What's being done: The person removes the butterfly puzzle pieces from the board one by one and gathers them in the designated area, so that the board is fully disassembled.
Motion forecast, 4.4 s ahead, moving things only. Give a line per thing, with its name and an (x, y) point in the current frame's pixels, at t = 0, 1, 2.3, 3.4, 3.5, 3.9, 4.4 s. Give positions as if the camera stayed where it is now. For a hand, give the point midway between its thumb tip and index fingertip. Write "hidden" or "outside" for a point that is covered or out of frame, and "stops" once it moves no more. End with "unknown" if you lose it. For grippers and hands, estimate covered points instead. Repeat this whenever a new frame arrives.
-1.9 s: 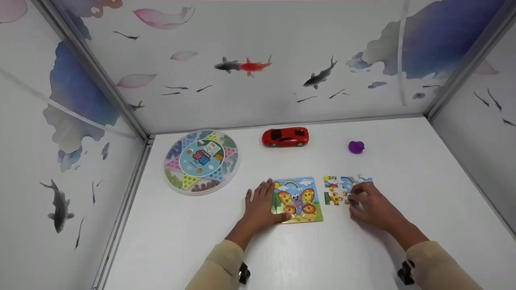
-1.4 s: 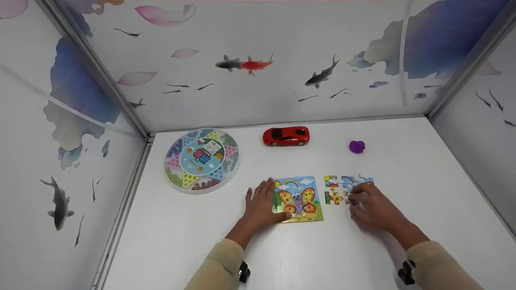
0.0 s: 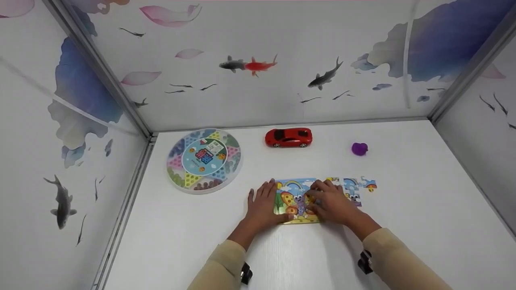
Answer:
yellow wing puzzle piece: (310, 199) (311, 199) (311, 198) (314, 197) (318, 198) (339, 198) (366, 198)
right hand: (309, 202) (315, 199) (313, 200) (319, 201) (323, 200) (346, 200) (368, 200)

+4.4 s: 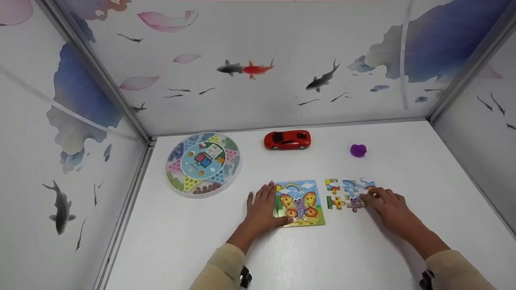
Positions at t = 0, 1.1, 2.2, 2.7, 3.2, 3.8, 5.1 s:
right hand: (368, 201) (370, 203) (286, 213) (285, 217) (285, 216) (283, 216) (286, 220)

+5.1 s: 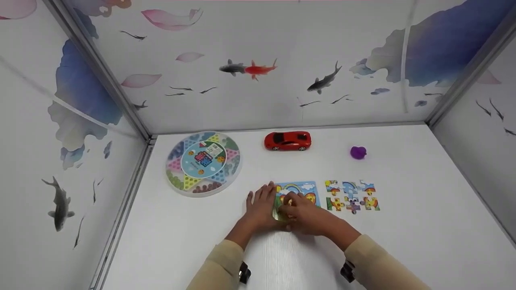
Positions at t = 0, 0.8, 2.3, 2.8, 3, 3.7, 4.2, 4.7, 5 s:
green corner puzzle piece with orange wing: (281, 213) (325, 217) (336, 220) stops
right hand: (286, 221) (327, 221) (324, 218) (299, 213) stops

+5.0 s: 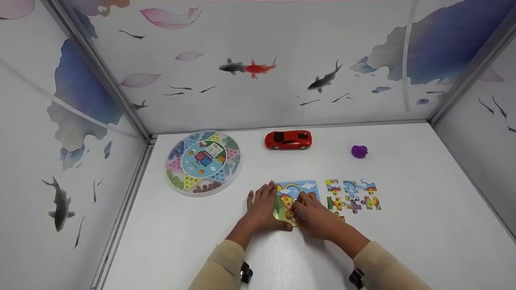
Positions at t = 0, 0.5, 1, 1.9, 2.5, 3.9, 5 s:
butterfly tail puzzle piece: (296, 216) (299, 216) (321, 214) (354, 221) (355, 220) (360, 220) (360, 220)
right hand: (297, 216) (299, 217) (322, 215) (357, 222) (355, 223) (304, 212) (307, 215)

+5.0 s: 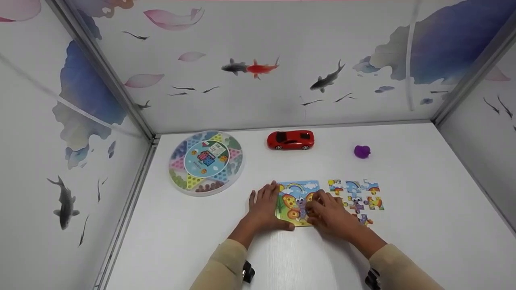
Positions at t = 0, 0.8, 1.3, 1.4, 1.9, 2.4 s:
yellow-green corner puzzle piece with orange wing: (313, 213) (318, 215) (347, 216) (354, 217) (376, 220) (380, 221)
right hand: (309, 215) (314, 214) (342, 214) (348, 215) (371, 217) (374, 221)

